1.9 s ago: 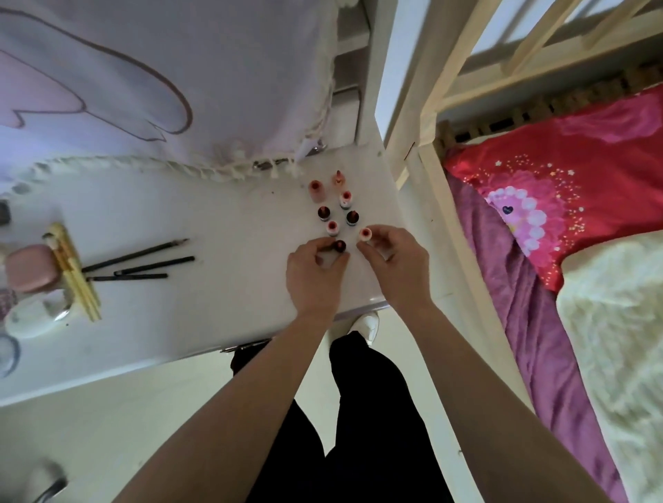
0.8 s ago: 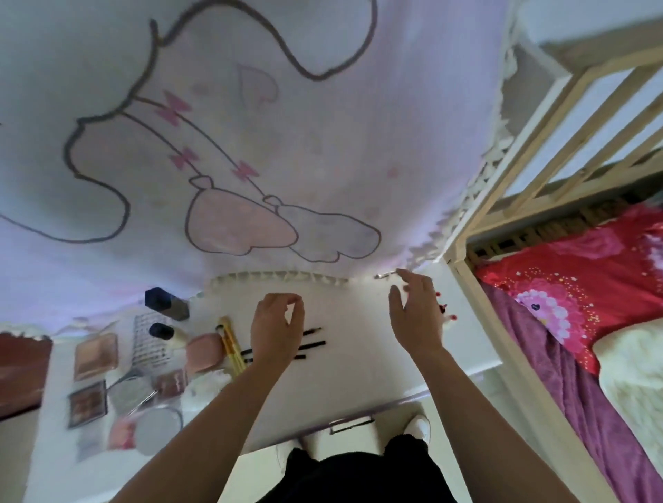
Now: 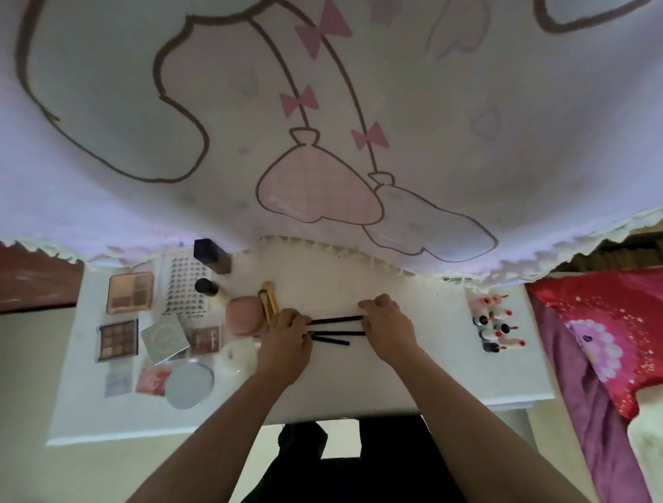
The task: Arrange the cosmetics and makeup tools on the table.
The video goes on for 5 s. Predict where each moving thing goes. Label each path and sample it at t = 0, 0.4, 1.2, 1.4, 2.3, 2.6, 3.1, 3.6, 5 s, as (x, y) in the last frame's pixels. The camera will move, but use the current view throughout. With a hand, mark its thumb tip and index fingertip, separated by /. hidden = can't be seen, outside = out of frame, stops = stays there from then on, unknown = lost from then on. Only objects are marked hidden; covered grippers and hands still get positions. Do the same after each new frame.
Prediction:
long black makeup pencil: (335, 319) (340, 302) (336, 306) (331, 299) (321, 300) (333, 302) (321, 288) (311, 287) (307, 281)
pink rounded powder compact: (246, 314) (246, 314) (246, 314) (246, 314) (246, 314) (246, 314) (253, 315) (261, 316) (297, 298)
left hand: (304, 339)/(305, 329) (329, 310)/(326, 293) (330, 314)/(322, 304) (326, 313)/(324, 296) (317, 307)/(316, 306) (297, 314)/(299, 291) (263, 327)/(225, 319) (274, 330)/(248, 310) (283, 277)/(314, 306)
right hand: (367, 316)/(362, 302) (369, 303)/(366, 303) (381, 289)/(384, 328) (387, 287)/(382, 321) (369, 286)/(356, 313) (371, 310)/(359, 326) (350, 328)/(349, 316) (329, 314)/(322, 306) (309, 324)/(307, 304)

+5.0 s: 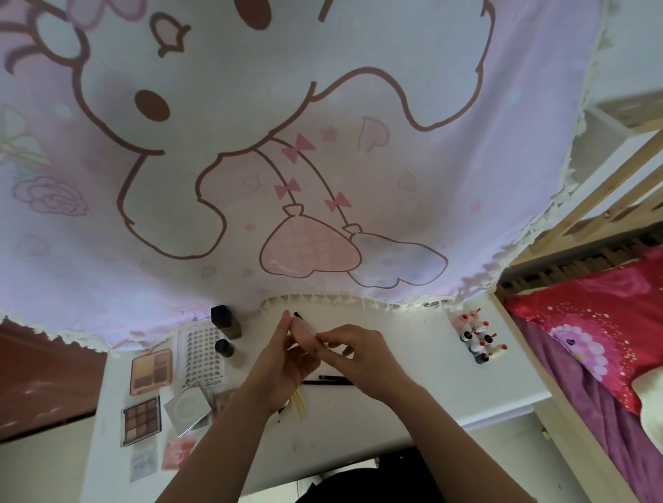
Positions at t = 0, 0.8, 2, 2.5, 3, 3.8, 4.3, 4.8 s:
pink rounded powder compact: (305, 335) (331, 347) (340, 379) (399, 369) (449, 338) (443, 342) stops
round beige powder puff: hidden (333, 358) (349, 354) (398, 348) (446, 322) (440, 326) stops
left hand: (292, 315)/(320, 338) (311, 330)/(335, 350) (323, 366)/(347, 387) (382, 362)/(398, 380) (440, 354)/(447, 352) (435, 355)/(429, 354) (372, 358)/(374, 362) (242, 413)/(244, 410)
right hand: (318, 348)/(314, 334) (350, 311)/(353, 306) (357, 349)/(375, 340) (417, 345)/(421, 347) (462, 353)/(460, 342) (467, 371)/(458, 346) (430, 373)/(424, 358) (306, 400)/(300, 383)

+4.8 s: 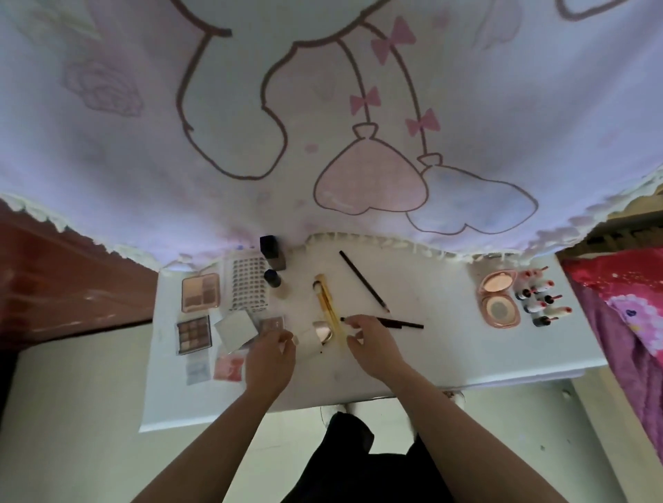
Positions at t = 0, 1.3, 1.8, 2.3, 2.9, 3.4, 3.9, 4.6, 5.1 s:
round loose powder jar: hidden (267, 331) (345, 313) (406, 318) (400, 317) (401, 325) (402, 317) (379, 309) (366, 324)
round translucent jar lid: hidden (276, 329) (356, 313) (419, 318) (415, 317) (417, 327) (423, 319) (465, 313) (425, 352)
left hand: (289, 341)/(290, 338) (236, 316)/(263, 320) (333, 281)/(372, 298) (409, 286)/(434, 316) (397, 281)/(425, 307) (408, 292)/(424, 306) (414, 283)/(425, 293) (375, 283)/(399, 305) (354, 299)/(376, 311)
right hand: (351, 337)/(344, 320) (259, 352)/(281, 304) (343, 334)/(352, 301) (426, 324)/(417, 297) (426, 343)/(421, 284) (427, 353)/(418, 301) (428, 352)/(425, 277) (454, 338)/(469, 280) (420, 370)/(436, 334)

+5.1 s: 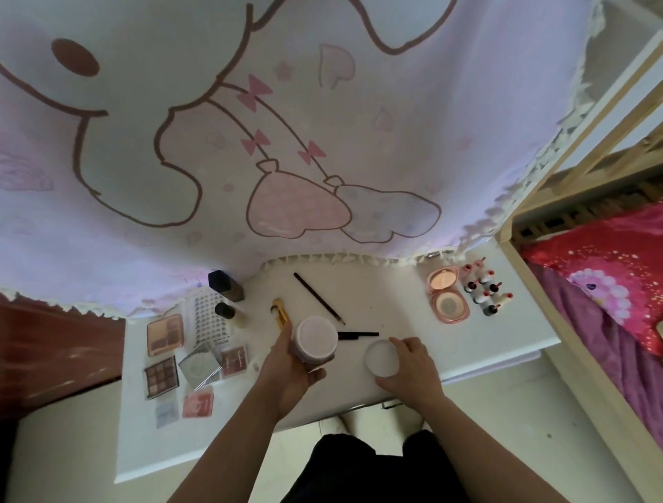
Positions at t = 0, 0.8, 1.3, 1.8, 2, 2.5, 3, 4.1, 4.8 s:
round loose powder jar: (315, 340) (397, 296) (408, 289) stops
round translucent jar lid: (381, 359) (421, 324) stops
square silver mirrored compact: (200, 366) (200, 366) (200, 366) (200, 366) (200, 366) (200, 366) (209, 361) (216, 341) (269, 361)
left hand: (292, 319)/(320, 327) (393, 299)/(392, 297) (398, 289)/(400, 295) (289, 308)/(282, 301) (253, 377)/(240, 369) (189, 381)/(179, 374) (212, 376)/(196, 348) (209, 348)/(225, 336) (254, 348)/(270, 347)
right hand: (375, 377)/(391, 339) (428, 338)/(451, 334) (443, 332)/(452, 330) (376, 298)/(376, 292) (340, 324)/(337, 312) (266, 344)/(270, 328) (250, 356)/(253, 340) (215, 347)/(211, 338) (265, 353)/(248, 357)

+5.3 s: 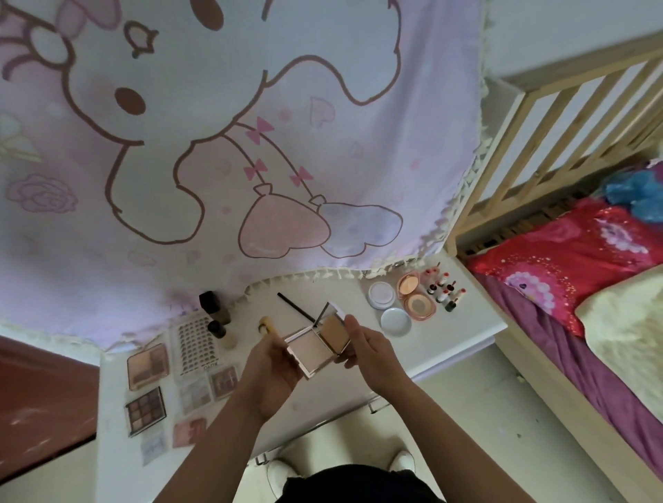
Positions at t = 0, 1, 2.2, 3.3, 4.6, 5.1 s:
square silver mirrored compact: (319, 342) (325, 342) (355, 315) (367, 322) (366, 317) (366, 315)
left hand: (295, 345)/(304, 341) (303, 354)/(316, 347) (349, 335)/(349, 325) (353, 310)/(352, 316) (355, 306)/(351, 303) (354, 304)/(350, 304)
right hand: (349, 316)/(335, 345) (346, 315)/(344, 329) (376, 350)/(372, 343) (383, 349)/(381, 343) (394, 302)/(393, 293) (407, 320)/(404, 313)

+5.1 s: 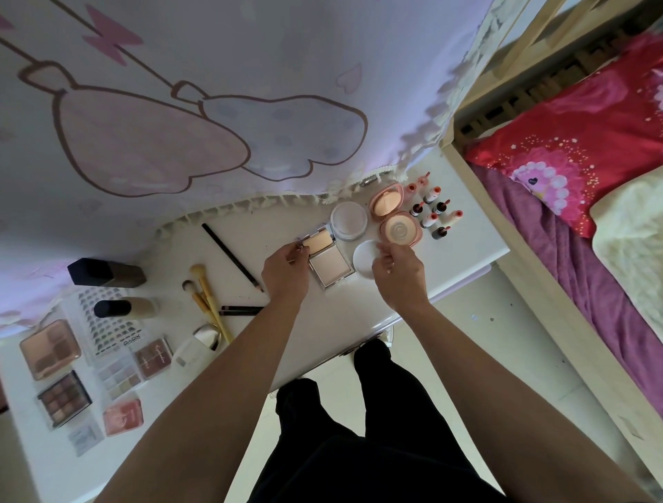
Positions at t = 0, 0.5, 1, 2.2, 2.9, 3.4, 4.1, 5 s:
long black makeup pencil: (232, 256) (232, 256) (232, 256) (170, 257) (199, 254) (207, 253) (291, 276) (294, 278)
left hand: (307, 246)/(304, 243) (246, 255)/(259, 263) (204, 328)/(208, 309) (142, 249)/(147, 252) (207, 265)/(208, 247) (215, 263)/(216, 244) (269, 296)/(264, 296) (272, 276)/(272, 263)
right hand: (380, 260)/(377, 248) (350, 242)/(348, 231) (259, 292)/(264, 278) (278, 244)/(271, 248) (256, 277)/(251, 268) (255, 271)/(251, 262) (326, 274)/(322, 280) (327, 305)/(330, 304)

